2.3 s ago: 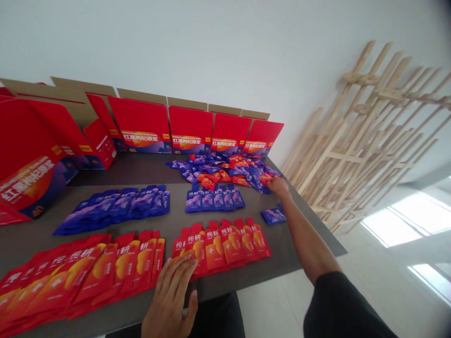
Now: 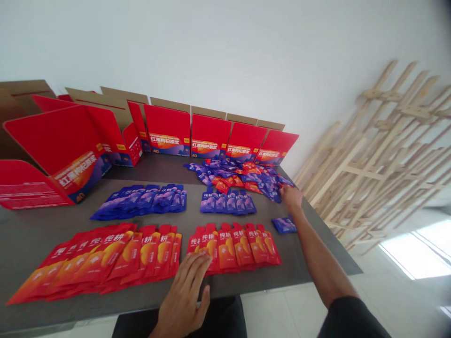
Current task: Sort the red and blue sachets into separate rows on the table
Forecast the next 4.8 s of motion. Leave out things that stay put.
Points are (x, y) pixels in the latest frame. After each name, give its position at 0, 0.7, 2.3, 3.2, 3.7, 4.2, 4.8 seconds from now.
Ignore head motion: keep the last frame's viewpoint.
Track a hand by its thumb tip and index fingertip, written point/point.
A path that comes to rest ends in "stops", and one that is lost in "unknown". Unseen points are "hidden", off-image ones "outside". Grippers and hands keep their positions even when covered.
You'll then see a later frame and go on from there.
red sachet: (284, 189) (223, 243) (230, 247) (230, 247) (230, 247) hidden hidden
red sachet: hidden hidden (285, 184) (319, 181) (285, 190) (259, 269) (242, 263)
left hand: (205, 286)/(209, 261) (209, 281)/(213, 255) (202, 282)/(209, 256) (204, 282)/(208, 257) (204, 280)/(208, 256) (230, 264)/(236, 253) (238, 262)/(231, 267)
right hand: (283, 189)/(283, 191) (227, 261)/(219, 251) (284, 186)/(284, 183) (319, 179)/(316, 183) (297, 183)/(294, 187) (266, 237)/(259, 246) (248, 255)/(251, 270)

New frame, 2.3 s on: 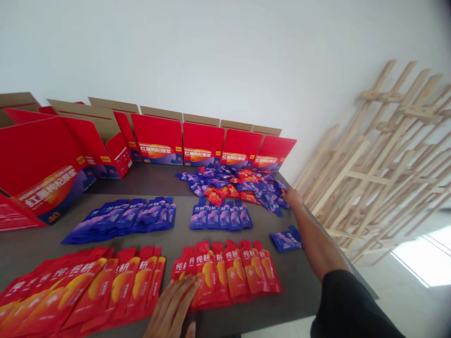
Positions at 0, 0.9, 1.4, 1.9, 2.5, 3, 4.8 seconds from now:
red sachet: (285, 192) (323, 190) (284, 201) (251, 315) (233, 300) (226, 270) (225, 271)
left hand: (189, 319)/(196, 286) (191, 319)/(196, 287) (191, 316)/(196, 286) (217, 303)/(228, 282) (228, 298)/(221, 302) (214, 284)/(219, 261) (212, 285)/(223, 264)
right hand: (284, 194)/(285, 191) (323, 188)/(320, 191) (297, 193)/(295, 198) (260, 268)/(254, 275) (241, 287)/(246, 304) (231, 253)/(233, 269) unknown

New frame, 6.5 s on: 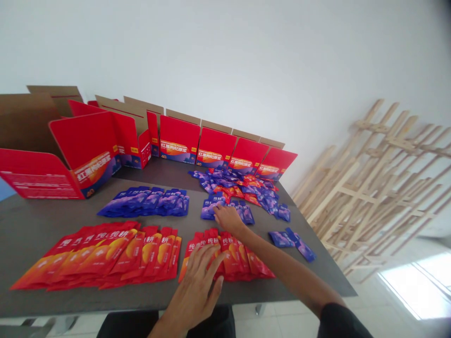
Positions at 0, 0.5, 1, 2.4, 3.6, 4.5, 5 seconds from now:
red sachet: (222, 192) (227, 195) (225, 194) (234, 244) (224, 254) stops
left hand: (217, 275)/(225, 251) (212, 270)/(221, 249) (206, 272)/(217, 253) (215, 267)/(220, 247) (213, 280)/(223, 266) (211, 284)/(220, 270) (211, 284)/(220, 268)
right hand: (216, 214)/(215, 209) (229, 204)/(231, 203) (226, 200)/(227, 198) (247, 253)/(239, 246) (231, 202)/(228, 199) (209, 204)/(207, 200) (223, 194)/(222, 191)

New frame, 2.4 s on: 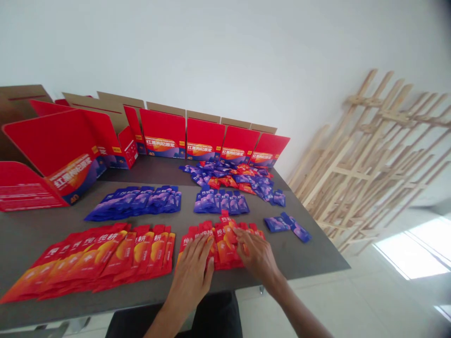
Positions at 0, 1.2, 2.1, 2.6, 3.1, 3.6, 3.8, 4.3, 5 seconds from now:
red sachet: (228, 235) (220, 245) (220, 245) (220, 245) (220, 245) hidden hidden hidden hidden
red sachet: (215, 183) (215, 183) (215, 183) (216, 184) (226, 190) (239, 200) (235, 233) (235, 237) (238, 242)
left hand: (211, 259)/(214, 239) (209, 271)/(218, 257) (207, 275)/(215, 261) (207, 275)/(215, 259) (207, 275)/(215, 261) (210, 267)/(221, 253) (220, 258)/(228, 241) (226, 258)/(233, 247) (218, 275)/(233, 267)
right hand: (241, 242)/(232, 236) (224, 193)/(221, 191) (203, 197)/(201, 194) (216, 186)/(215, 183) unknown

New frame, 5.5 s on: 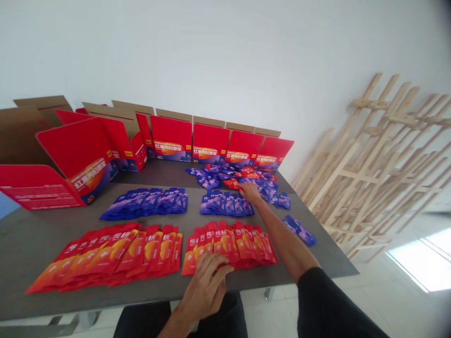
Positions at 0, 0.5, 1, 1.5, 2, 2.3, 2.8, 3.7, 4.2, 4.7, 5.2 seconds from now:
red sachet: (233, 184) (248, 192) (232, 244) stops
blue sachet: (289, 227) (289, 227) (289, 227) (289, 227) (289, 227) (289, 227) (289, 227) (289, 227) (289, 227) (279, 225) (281, 224)
left hand: (219, 275)/(233, 269) (218, 272)/(231, 269) (219, 265)/(230, 252) (222, 265)/(234, 250) (218, 273)/(231, 263) (203, 278)/(219, 272) (201, 278)/(216, 275) (201, 277)/(215, 274) stops
right hand: (241, 190)/(238, 185) (252, 197)/(248, 194) (240, 257)/(232, 250) (234, 266)/(230, 254) (263, 215)/(259, 213) (239, 189)/(236, 189) (215, 201)/(212, 197) (212, 217)/(206, 204) (224, 205)/(222, 195) (277, 230)/(276, 224) (283, 227)/(281, 229)

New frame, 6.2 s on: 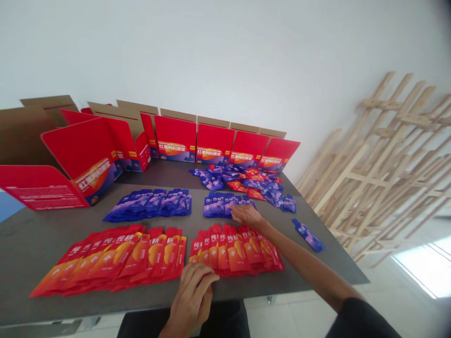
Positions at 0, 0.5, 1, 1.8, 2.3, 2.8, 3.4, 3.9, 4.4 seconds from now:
blue sachet: (309, 237) (302, 229) (285, 217) (284, 201) (291, 206) (270, 214) (258, 207) stops
right hand: (232, 216)/(227, 214) (299, 232)/(305, 223) (279, 221)/(285, 210) (281, 195)/(285, 196) (294, 206)/(295, 211) (272, 214)/(273, 221) (262, 207)/(261, 210) (264, 203)/(264, 209) (254, 192)/(257, 197)

